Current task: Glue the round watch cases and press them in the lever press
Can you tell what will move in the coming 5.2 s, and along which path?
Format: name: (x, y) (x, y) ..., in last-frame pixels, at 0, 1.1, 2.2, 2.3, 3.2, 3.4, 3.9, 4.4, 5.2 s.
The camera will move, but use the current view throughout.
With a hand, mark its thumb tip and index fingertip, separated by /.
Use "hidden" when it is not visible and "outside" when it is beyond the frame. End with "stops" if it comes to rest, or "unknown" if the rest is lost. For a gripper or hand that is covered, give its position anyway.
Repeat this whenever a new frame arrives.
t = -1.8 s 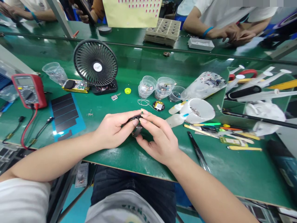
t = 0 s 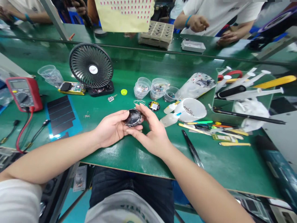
round black watch case: (133, 118) (134, 123) (135, 125) (135, 125) (135, 128) (134, 125) stops
left hand: (130, 112)/(137, 115) (137, 134)/(140, 109) (131, 128)/(137, 116) (131, 128)/(137, 116) (133, 130)/(139, 122) (133, 128)/(137, 116) (136, 130)/(138, 111) (136, 134)/(136, 116) (139, 135)/(134, 116)
right hand: (127, 132)/(137, 103) (131, 133)/(136, 112) (143, 115)/(132, 120) (145, 114)/(134, 120) (143, 119)/(137, 128) (145, 119)/(135, 124) (138, 127)/(132, 110) (129, 136)/(132, 117) (128, 136)/(132, 118)

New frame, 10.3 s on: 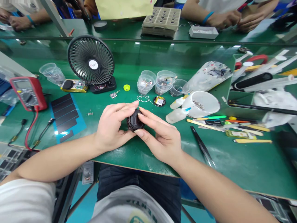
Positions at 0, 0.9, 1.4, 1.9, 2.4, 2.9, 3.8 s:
round black watch case: (135, 121) (140, 118) (138, 121) (139, 122) (137, 119) (134, 116) (144, 119)
left hand: (141, 127)/(138, 110) (141, 125)/(141, 104) (144, 133)/(142, 106) (144, 134)/(142, 107) (143, 129)/(136, 105) (142, 126)/(133, 103) (135, 120)/(137, 117)
right hand: (136, 130)/(135, 115) (138, 123)/(134, 110) (148, 114)/(134, 111) (149, 116)/(133, 112) (148, 116)/(134, 103) (144, 119)/(139, 106) (142, 121)/(139, 114)

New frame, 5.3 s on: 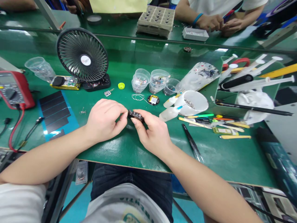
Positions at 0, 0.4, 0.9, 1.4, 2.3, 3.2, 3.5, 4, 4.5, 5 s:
round black watch case: (136, 116) (132, 120) (122, 125) (119, 126) (121, 127) (137, 119) (140, 116) (138, 120) (143, 111) (137, 117)
thin yellow rubber band: hidden hidden hidden hidden hidden hidden (137, 111) (131, 114) (136, 112) (138, 113)
left hand: (126, 113)/(125, 115) (120, 99)/(121, 98) (216, 57)/(226, 45) (233, 62)/(231, 54) (231, 99)/(225, 102) (134, 115)/(135, 115) (134, 115)/(134, 115) (130, 113)/(125, 100) (132, 120)/(135, 111) (132, 106)/(130, 105)
right hand: (133, 118)/(130, 113) (128, 121)/(126, 115) (122, 130)/(122, 124) (119, 131)/(119, 126) (121, 130)/(120, 126) (130, 122)/(131, 105) (131, 118)/(131, 114) (138, 113)/(137, 114) (147, 103)/(146, 105) (131, 117)/(134, 112)

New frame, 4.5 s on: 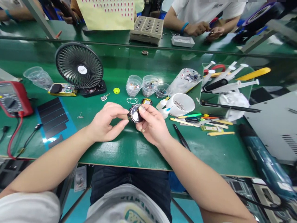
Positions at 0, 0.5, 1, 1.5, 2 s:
round black watch case: (136, 114) (132, 120) (131, 115) stops
left hand: (127, 122)/(128, 114) (126, 109)/(125, 108) (134, 127)/(131, 105) (135, 126)/(131, 104) (134, 125)/(129, 104)
right hand: (139, 106)/(139, 108) (126, 120)/(129, 115) (138, 105)/(123, 112) (139, 107)/(124, 114) (136, 113)/(125, 111)

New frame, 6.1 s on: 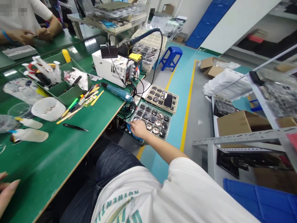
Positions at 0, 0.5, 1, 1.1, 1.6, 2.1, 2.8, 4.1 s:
round black watch case: (130, 124) (135, 120) hidden hidden hidden hidden hidden hidden
right hand: (130, 129)/(130, 124) (119, 162)/(121, 156) outside outside outside outside outside outside

